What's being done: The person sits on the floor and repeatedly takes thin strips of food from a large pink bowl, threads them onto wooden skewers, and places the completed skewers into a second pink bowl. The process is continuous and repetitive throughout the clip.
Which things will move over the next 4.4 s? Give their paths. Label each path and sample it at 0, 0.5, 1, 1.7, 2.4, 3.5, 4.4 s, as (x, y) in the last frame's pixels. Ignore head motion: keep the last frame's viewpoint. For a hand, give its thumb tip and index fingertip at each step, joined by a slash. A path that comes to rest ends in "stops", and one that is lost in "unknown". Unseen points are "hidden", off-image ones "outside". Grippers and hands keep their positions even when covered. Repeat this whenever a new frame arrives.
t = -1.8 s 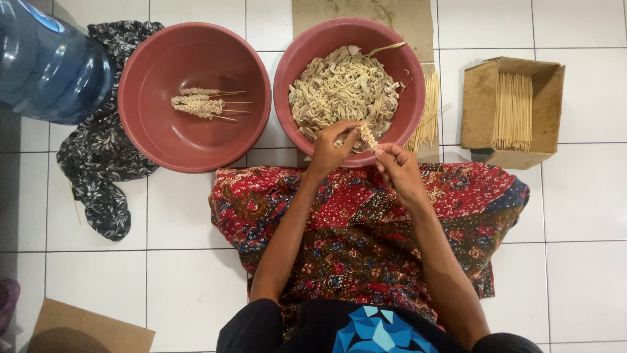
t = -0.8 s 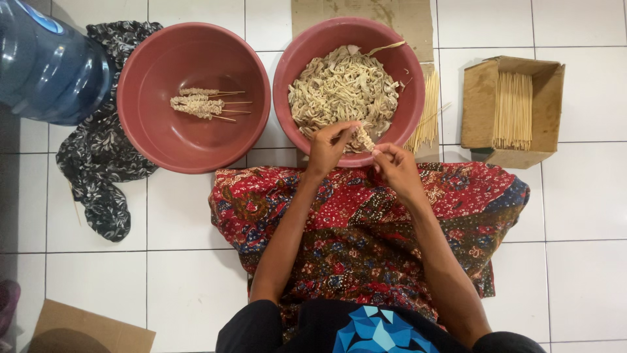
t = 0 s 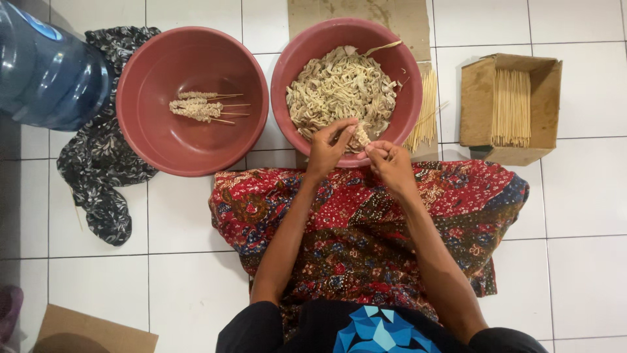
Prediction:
wooden skewer threaded with food strips: (362, 137) (364, 137) (364, 138) (365, 137) (365, 137) (375, 133) (434, 131)
left hand: (352, 130)/(354, 119) (350, 131)/(351, 119) (349, 132)/(350, 124) (353, 132)/(351, 122) (353, 132)/(351, 120) (347, 116)/(350, 112) (398, 59)/(397, 53)
right hand: (370, 150)/(364, 151) (372, 151)/(368, 152) (373, 151)/(368, 154) (372, 151)/(367, 154) (373, 154)/(368, 156) (385, 148)/(379, 147) (438, 145)/(431, 146)

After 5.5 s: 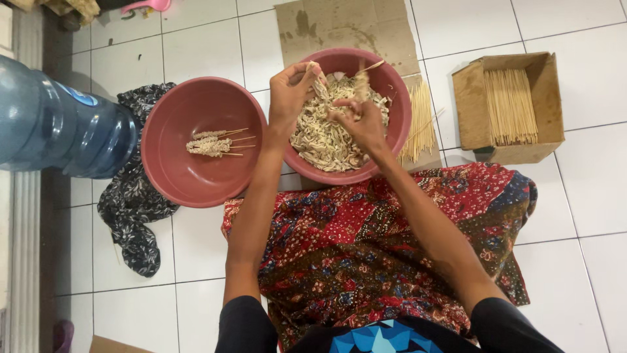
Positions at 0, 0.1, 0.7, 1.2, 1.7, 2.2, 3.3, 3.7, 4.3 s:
wooden skewer threaded with food strips: (362, 88) (357, 92) (362, 108) (375, 85) (367, 93) (364, 110) (377, 125) (367, 132) (353, 146)
thin pale food strip: (320, 84) (329, 91) (352, 128) (356, 130) (357, 121) (343, 124) (349, 133) (341, 133) (340, 133)
left hand: (317, 67)/(320, 65) (319, 73)/(322, 71) (350, 138)/(352, 120) (350, 139)/(351, 137) (345, 128)/(353, 125) (331, 119)/(337, 119) (335, 123)/(340, 118) (332, 127)/(334, 121) (336, 131)/(339, 124)
right hand: (334, 113)/(339, 109) (328, 116)/(340, 117) (358, 125)/(361, 129) (370, 105)/(374, 111) (358, 119)/(369, 127) (350, 129)/(357, 135) (362, 140)/(366, 137) (376, 146)/(376, 149) (365, 161)/(364, 162)

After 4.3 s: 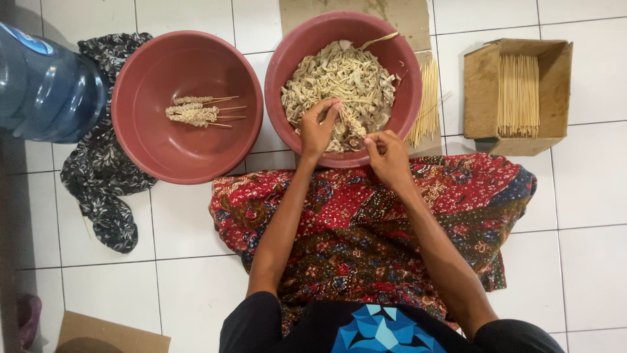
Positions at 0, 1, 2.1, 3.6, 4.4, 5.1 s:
wooden skewer threaded with food strips: (355, 126) (361, 128) (361, 130) (363, 131) (361, 129) (398, 118)
thin pale food strip: (341, 111) (349, 117) (350, 116) (355, 118) (355, 118) hidden
left hand: (338, 108)/(340, 100) (344, 117)/(345, 110) (344, 115)/(348, 110) (349, 119)/(351, 115) (350, 117)/(356, 113) (343, 125)/(342, 123)
right hand: (367, 142)/(365, 144) (372, 145)/(367, 149) (373, 147)/(368, 150) (376, 150)/(370, 152) (374, 147)/(365, 150) (407, 139)/(398, 139)

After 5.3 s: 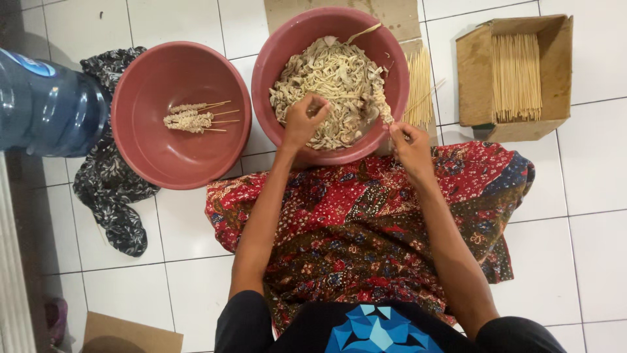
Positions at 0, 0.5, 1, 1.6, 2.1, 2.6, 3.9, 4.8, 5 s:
wooden skewer threaded with food strips: (383, 108) (343, 84) (342, 85) (343, 83) (341, 80) (385, 58) (337, 95) (370, 99) (373, 101)
thin pale food strip: (327, 106) (329, 104) (336, 101) (334, 102) (337, 103) (319, 92) (327, 100) (354, 119) (355, 118)
left hand: (327, 110)/(325, 109) (325, 103)/(327, 101) (332, 107)/(336, 100) (332, 106)/(334, 97) (337, 108)/(339, 108) (313, 86)/(318, 87) (318, 93)/(322, 87) (343, 132)/(349, 127) (351, 126)/(352, 123)
right hand: (390, 126)/(382, 129) (333, 108)/(333, 100) (336, 103)/(333, 98) (337, 102)/(337, 100) (342, 103)/(338, 103) (380, 85)/(378, 83) (334, 116)/(335, 116) (364, 117)/(366, 113) (368, 119)/(370, 115)

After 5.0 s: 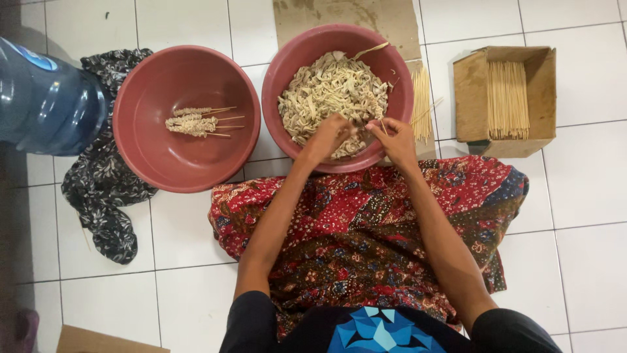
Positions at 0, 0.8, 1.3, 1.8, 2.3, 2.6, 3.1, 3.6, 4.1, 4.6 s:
wooden skewer threaded with food strips: (375, 110) (349, 126) (350, 129) (361, 113) (350, 109) (360, 102) (360, 102) (359, 102) (363, 106) (352, 137)
thin pale food strip: (357, 126) (342, 111) (346, 117) (327, 113) (327, 125) (338, 122) (340, 122) (338, 120) stops
left hand: (352, 134)/(354, 131) (338, 109)/(343, 104) (343, 114)/(344, 109) (318, 101)/(327, 94) (312, 97)/(324, 90) (334, 121)/(337, 121) (341, 126)/(343, 123) (337, 121)/(339, 118) (334, 118)/(335, 113) (326, 112)/(328, 105)
right hand: (370, 127)/(371, 124) (361, 144)/(355, 138) (357, 141)/(347, 146) (359, 133)/(357, 136) (335, 131)/(344, 131) (344, 124)/(354, 126) (345, 124)/(356, 130) (345, 124)/(352, 128) (354, 127)/(358, 132) (365, 153)/(365, 151)

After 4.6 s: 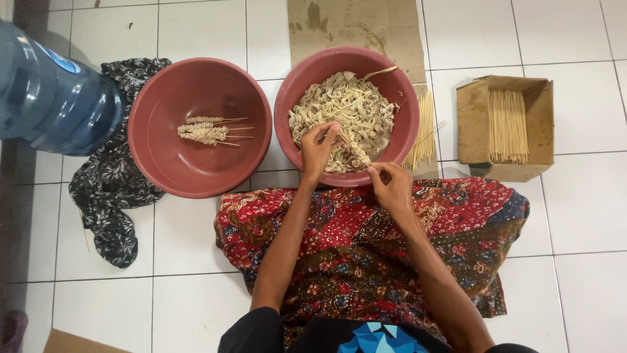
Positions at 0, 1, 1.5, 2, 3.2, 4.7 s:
left hand: (335, 129)/(337, 122) (343, 135)/(346, 129) (344, 136)/(343, 127) (345, 136)/(348, 132) (344, 137)/(346, 131) (349, 138)/(352, 137)
right hand: (372, 170)/(371, 168) (374, 170)/(371, 170) (372, 167)/(369, 165) (376, 172)/(373, 173) (378, 174)/(375, 174) (365, 172)/(359, 174)

